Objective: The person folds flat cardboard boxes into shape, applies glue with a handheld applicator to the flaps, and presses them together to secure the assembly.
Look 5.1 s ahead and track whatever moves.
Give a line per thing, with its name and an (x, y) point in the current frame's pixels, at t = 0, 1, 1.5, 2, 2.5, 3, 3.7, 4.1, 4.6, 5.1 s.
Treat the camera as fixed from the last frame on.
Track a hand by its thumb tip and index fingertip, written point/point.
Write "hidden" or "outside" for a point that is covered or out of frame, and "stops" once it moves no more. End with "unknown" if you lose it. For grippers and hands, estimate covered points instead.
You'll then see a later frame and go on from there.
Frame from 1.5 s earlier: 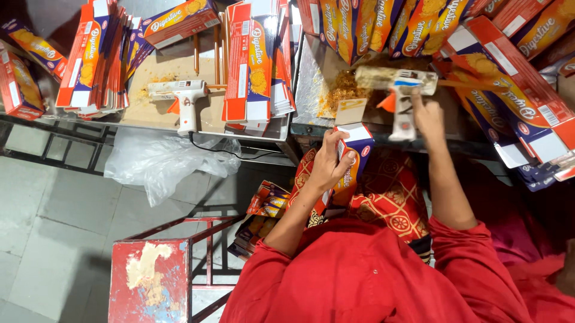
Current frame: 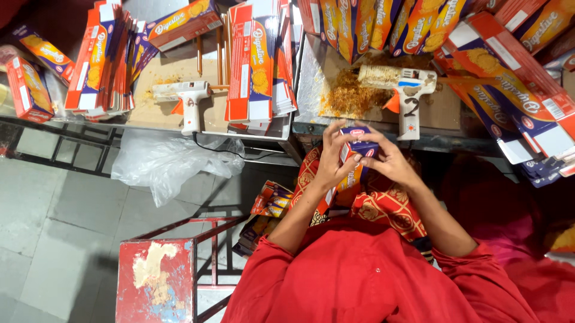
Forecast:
Digestive biscuit carton: (252, 63) (242, 41) (374, 103) (391, 126) (409, 174) (414, 188) (404, 142) (389, 154) (356, 143) (340, 143)
left hand: (359, 156)/(353, 135) (243, 60)/(223, 56) (335, 146)/(332, 125) (339, 164)/(347, 142) (354, 222)/(383, 170) (366, 217)/(391, 163) (378, 166)/(355, 125) (387, 179)/(371, 146) (365, 156)/(340, 135) (351, 145)/(325, 126)
right hand: (362, 163)/(361, 138) (507, 102)/(520, 86) (419, 63)/(438, 25) (432, 116)/(427, 104) (439, 209)/(404, 182) (438, 236)/(419, 213) (401, 153)/(411, 137) (384, 150)/(389, 141) (422, 135)/(433, 124) (410, 87)/(389, 86)

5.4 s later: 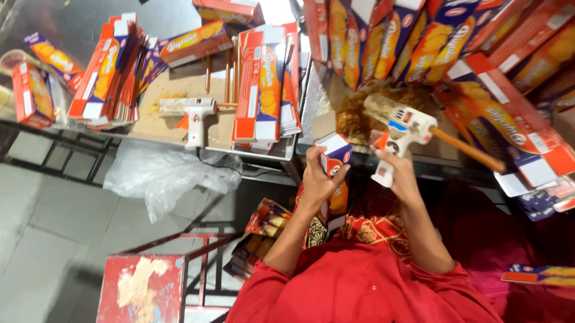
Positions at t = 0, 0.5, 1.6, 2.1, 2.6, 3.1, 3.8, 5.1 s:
white glue gun marked 2: (401, 127) (396, 167) (392, 112) (395, 105) stops
Digestive biscuit carton: (334, 166) (344, 172) (343, 170) (348, 176) (372, 169) hidden hidden hidden
Digestive biscuit carton: (259, 85) (259, 85) (259, 85) (259, 85) (259, 85) (261, 82) (390, 160) (392, 231)
left hand: (347, 166)/(323, 147) (359, 170)/(337, 148) (344, 168)/(332, 150) (352, 172)/(339, 154) (338, 162)/(328, 136) (257, 100)/(228, 89) (326, 187)/(329, 172) (357, 262)/(371, 215)
right hand: (383, 149)/(381, 135) (386, 186)/(380, 172) (402, 117)/(393, 128) (363, 171)/(369, 134) (382, 181)/(398, 145) (518, 165)/(555, 149) (428, 135)/(459, 103) (421, 281)/(392, 249)

